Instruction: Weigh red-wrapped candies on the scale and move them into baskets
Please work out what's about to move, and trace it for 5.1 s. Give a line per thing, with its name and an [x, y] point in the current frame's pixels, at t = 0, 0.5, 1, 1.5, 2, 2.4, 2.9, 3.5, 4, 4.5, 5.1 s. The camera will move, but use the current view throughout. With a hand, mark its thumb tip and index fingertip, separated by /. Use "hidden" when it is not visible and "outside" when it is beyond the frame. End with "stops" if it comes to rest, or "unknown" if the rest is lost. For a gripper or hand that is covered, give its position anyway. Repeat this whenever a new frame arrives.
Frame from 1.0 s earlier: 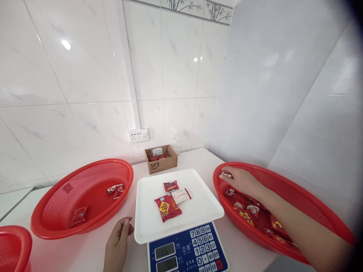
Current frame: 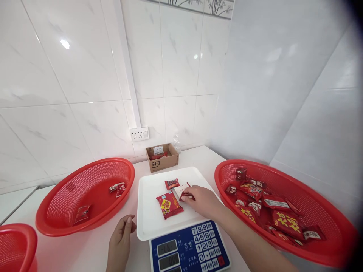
dark red snack packet: [187, 196] [184, 198] [183, 198] [182, 204] stops
slim orange-red candy packet: hidden [198, 212] [195, 212] [201, 210] [200, 215] [198, 209] [180, 193] [180, 195] [179, 195] [178, 195] [179, 199]
right hand: [183, 196]/[183, 197] [182, 190]/[180, 189] [194, 211]/[187, 194] [199, 218]/[191, 207] [206, 214]/[199, 215] [201, 200]/[199, 208] [185, 199]/[178, 192] [184, 196]/[179, 187] [181, 193]/[177, 189] [179, 192]/[175, 183] [169, 189]/[168, 192]

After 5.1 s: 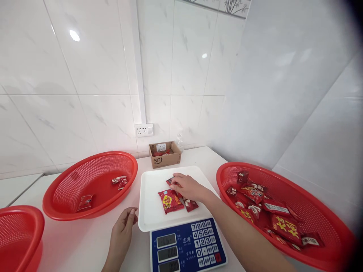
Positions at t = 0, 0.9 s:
right hand: [172, 185]/[170, 187] [179, 178]/[170, 180]

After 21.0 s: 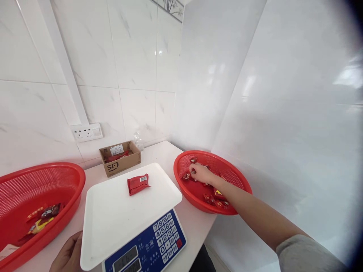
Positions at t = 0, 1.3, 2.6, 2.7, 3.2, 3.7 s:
red packet with barcode: [138, 184] [138, 184] [138, 184] [138, 184] [125, 186] [126, 192]
red candy packet with white circle: hidden [149, 193] [130, 210] [131, 210] [132, 214] [133, 215]
dark red packet with white print: hidden [156, 204] [145, 206] [146, 205] [147, 206] [149, 206]
right hand: [187, 173]/[186, 170] [187, 178]/[186, 175] [144, 217]/[136, 193] [144, 212]/[136, 190] [119, 222]/[118, 192] [163, 188]/[159, 173]

